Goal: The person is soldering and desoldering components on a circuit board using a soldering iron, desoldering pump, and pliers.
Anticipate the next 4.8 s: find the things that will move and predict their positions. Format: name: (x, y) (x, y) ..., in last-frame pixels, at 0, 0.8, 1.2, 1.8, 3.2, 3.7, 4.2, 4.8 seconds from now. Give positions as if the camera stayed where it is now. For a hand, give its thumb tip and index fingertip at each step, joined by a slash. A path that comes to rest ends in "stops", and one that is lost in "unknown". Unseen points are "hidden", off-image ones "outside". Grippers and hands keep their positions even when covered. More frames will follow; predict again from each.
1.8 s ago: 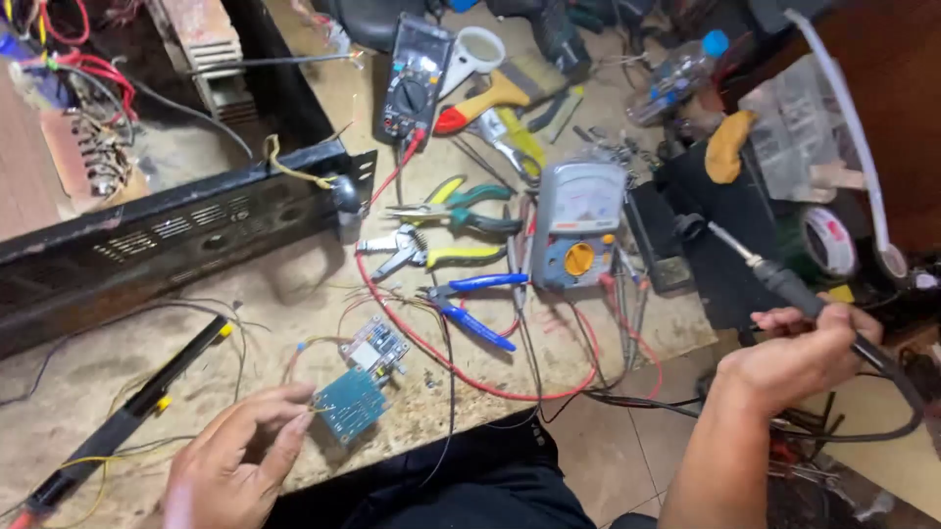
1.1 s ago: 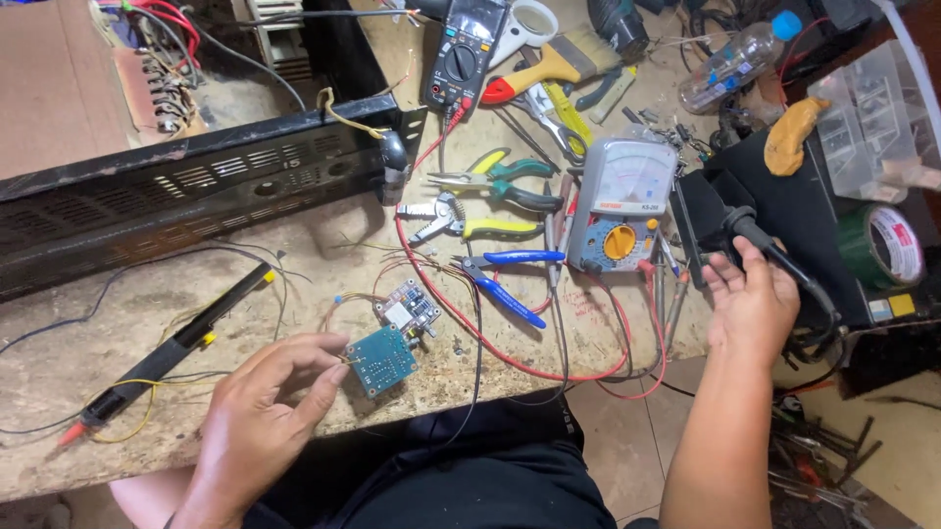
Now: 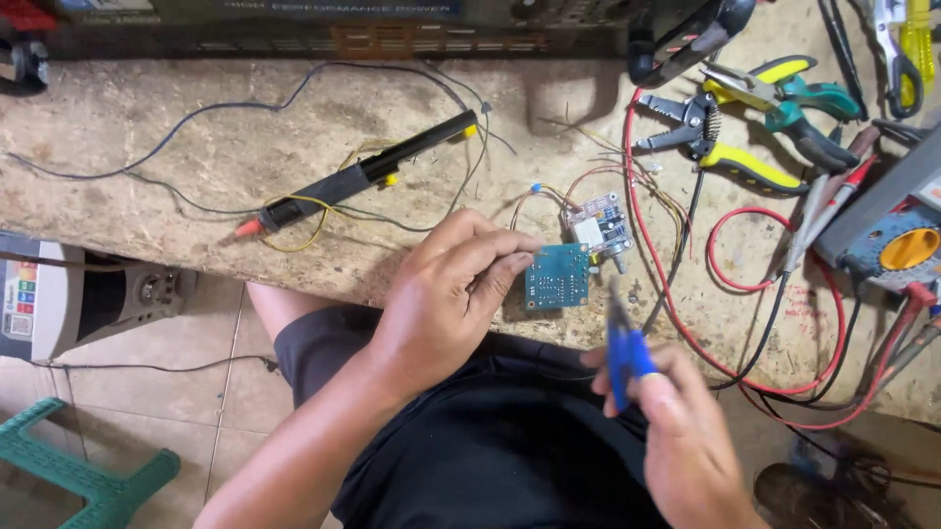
grey-handled soldering iron: hidden hidden hidden hidden hidden hidden (881, 357) (700, 346)
blue-handled flush cutters: (625, 350) (579, 332) (578, 330) (578, 330) (751, 288) stops
left hand: (527, 262)/(539, 243) (532, 268)/(543, 257) (535, 270)/(544, 262) (535, 273)/(543, 261) (525, 276)/(522, 263) (506, 279)/(507, 269) stops
right hand: (648, 381)/(626, 391) (596, 359)/(567, 364) stops

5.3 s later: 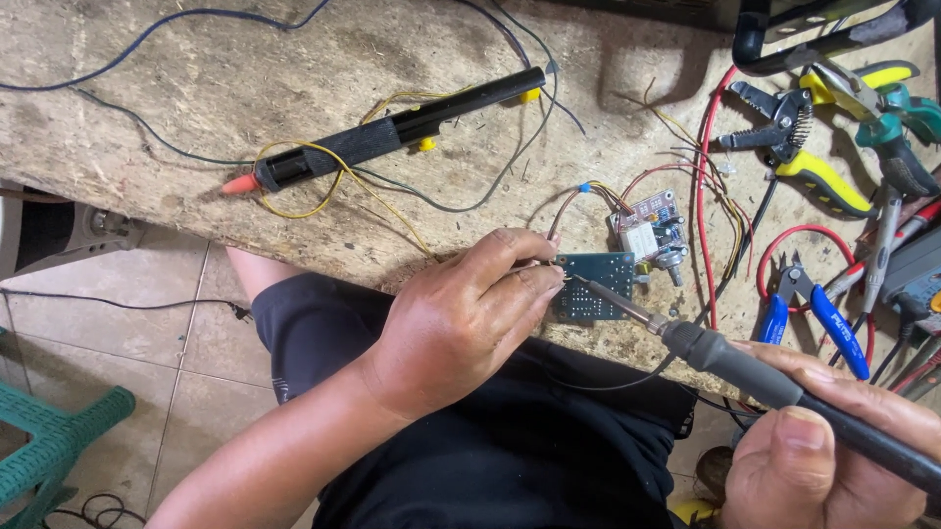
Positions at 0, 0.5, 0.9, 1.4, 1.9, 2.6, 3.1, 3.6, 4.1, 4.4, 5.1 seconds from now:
grey-handled soldering iron: (747, 372) (746, 369) (751, 364) (827, 367) (884, 380) (926, 393) (874, 234) (816, 269) (796, 267) (809, 272) (773, 263)
thin yellow wire: (343, 165) (342, 166) (342, 163) (339, 140) (339, 126) stops
silver solder wire: (600, 389) (600, 389) (600, 389) (600, 389) (600, 389) (573, 364) (607, 406) (625, 406) (614, 402) stops
left hand: (549, 292)/(556, 276) (546, 288)/(554, 274) (545, 289)/(552, 274) (536, 244)/(541, 231) (404, 370)/(255, 357) (456, 317)/(466, 307) (516, 409)/(522, 405) (526, 320)/(527, 306) (495, 316)/(493, 313) (518, 315)/(506, 316) (524, 286)/(512, 300)
right hand: (813, 412)/(824, 385) (812, 409)/(828, 382) (817, 405)/(825, 373) (907, 437)/(869, 389) outside/(910, 397) outside outside (914, 276)/(895, 250) (885, 276)/(871, 249) (907, 283)/(883, 262) (858, 270)/(855, 239)

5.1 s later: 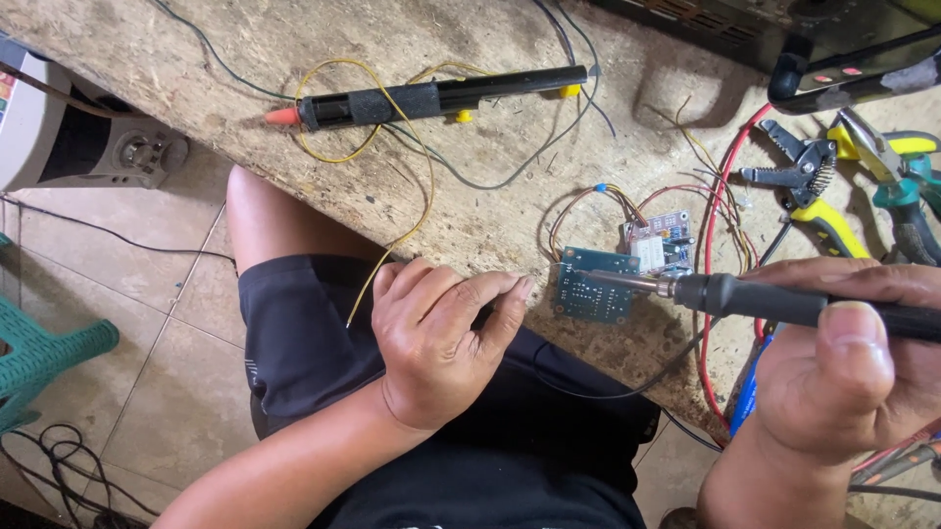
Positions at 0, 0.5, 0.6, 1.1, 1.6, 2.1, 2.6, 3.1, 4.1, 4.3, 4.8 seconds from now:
grey-handled soldering iron: (767, 300) (770, 298) (769, 298) (768, 297) (791, 300) (776, 289) (774, 288) (816, 301) (860, 314) (839, 320) (816, 330)
left hand: (525, 274)/(510, 287) (522, 270)/(510, 286) (522, 269)/(511, 287) (522, 268)/(511, 287) (523, 266)/(511, 282) (528, 263)/(514, 279) (528, 262)/(515, 279) (532, 305)/(516, 303) (558, 286)/(560, 286) (549, 269)/(561, 259) (562, 276)/(563, 264)
right hand: (848, 316)/(850, 290) (855, 314)/(847, 293) (855, 315)/(852, 293) (857, 312)/(841, 290) (875, 319)/(865, 292) (856, 305)/(848, 282) (853, 306)/(848, 280) (903, 327)/(872, 293) outside/(920, 301) (940, 355)/(894, 306) (915, 360)/(866, 318)

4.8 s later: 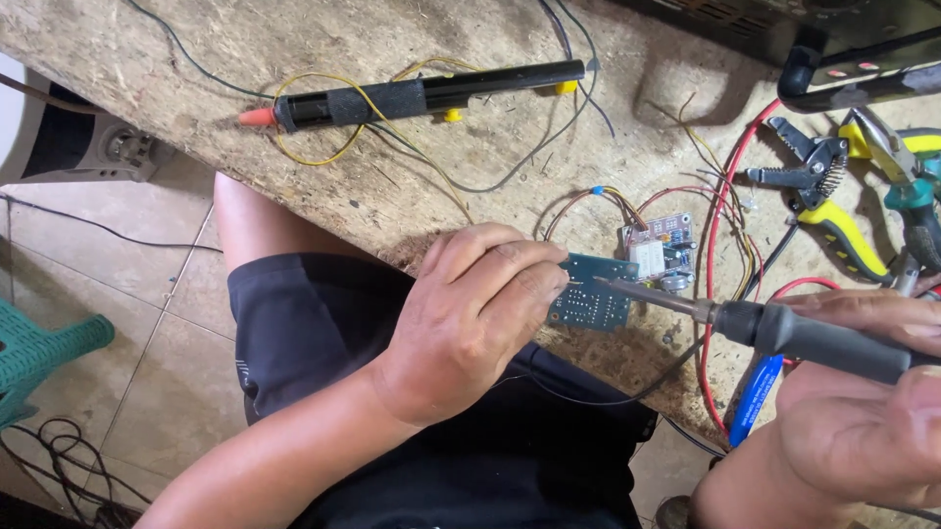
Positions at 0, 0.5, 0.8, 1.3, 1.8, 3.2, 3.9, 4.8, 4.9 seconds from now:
grey-handled soldering iron: (823, 341) (797, 334) (780, 325) (782, 324) (783, 323) (858, 339) outside outside outside
thin yellow wire: (366, 98) (365, 96) (366, 96) (363, 97) (363, 95) (360, 93) (363, 93) (489, 264) (512, 294)
left hand: (558, 286)/(559, 273) (553, 286)/(555, 271) (552, 286)/(557, 268) (551, 284)/(557, 268) (551, 281)/(556, 269) (548, 281)/(553, 268) (558, 288)/(559, 275) (454, 203)/(461, 176) (498, 178)/(514, 159)
right hand: (929, 377)/(876, 328) (884, 365)/(854, 323) (869, 344)/(833, 320) (863, 344)/(834, 322) (874, 334)/(788, 327) outside/(856, 318) unknown

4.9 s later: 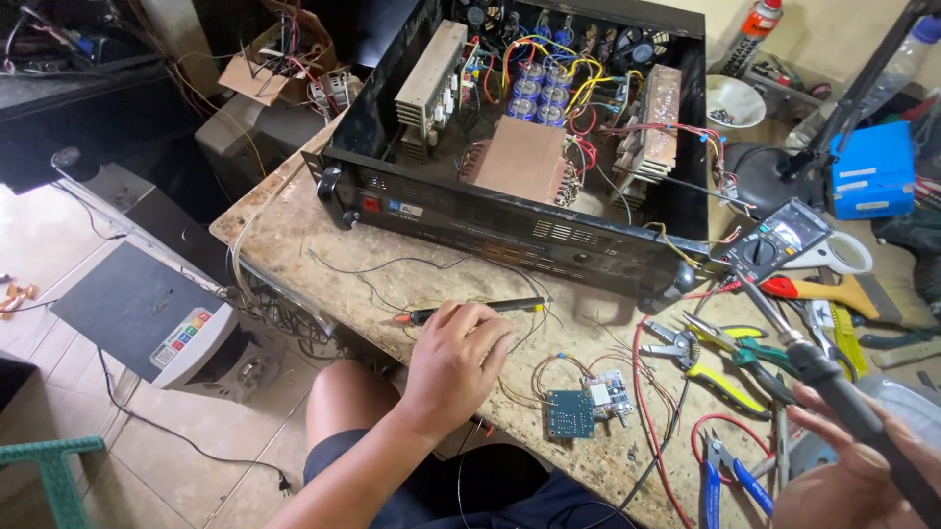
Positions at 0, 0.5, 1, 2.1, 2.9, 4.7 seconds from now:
grey-handled soldering iron: (841, 398) outside (919, 520) hidden (812, 484) (630, 452)
thin dark blue wire: (409, 259) (413, 261) (429, 266) (433, 287) (427, 282) (427, 282)
silver solder wire: (571, 528) (571, 528) (571, 528) (571, 528) outside (567, 476)
left hand: (504, 337)/(510, 328) (559, 314)/(570, 309) (566, 328)/(580, 322) (493, 385)/(513, 378) outside/(561, 521) (521, 469)/(538, 461)
right hand: (883, 432)/(825, 391) outside outside unknown

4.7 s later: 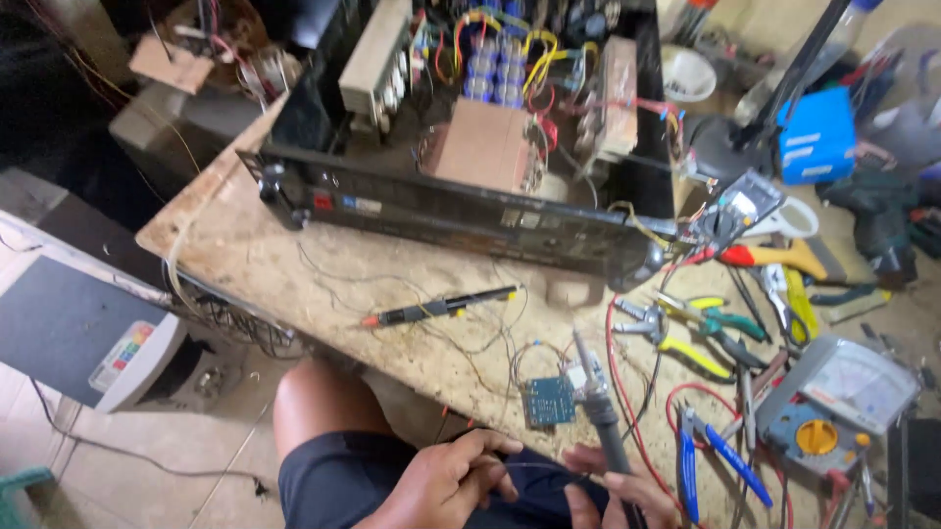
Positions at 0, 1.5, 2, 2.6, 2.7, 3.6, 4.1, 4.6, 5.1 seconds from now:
grey-handled soldering iron: (609, 438) (663, 459) (648, 484) (659, 457) (647, 450) (628, 410) (631, 389) (626, 387) (625, 381)
thin dark blue wire: (390, 284) (390, 284) (390, 284) (385, 278) (384, 279) (387, 279) (388, 282) (380, 286) (353, 304)
left hand: (500, 464)/(517, 453) (484, 415)/(492, 389) (468, 398)/(465, 398) (503, 387)/(499, 392) (510, 391)/(497, 396) (513, 377)/(499, 388) (517, 378)/(496, 378) (517, 371)/(510, 370) (521, 371)/(511, 369)
right hand: (578, 490)/(612, 479) (674, 506)/(692, 466) (667, 501)/(675, 485) (671, 466)/(689, 453) (658, 455)/(682, 444) (578, 426)/(616, 431) (579, 407)/(616, 403) (582, 402)/(608, 398) (580, 401)/(608, 396)

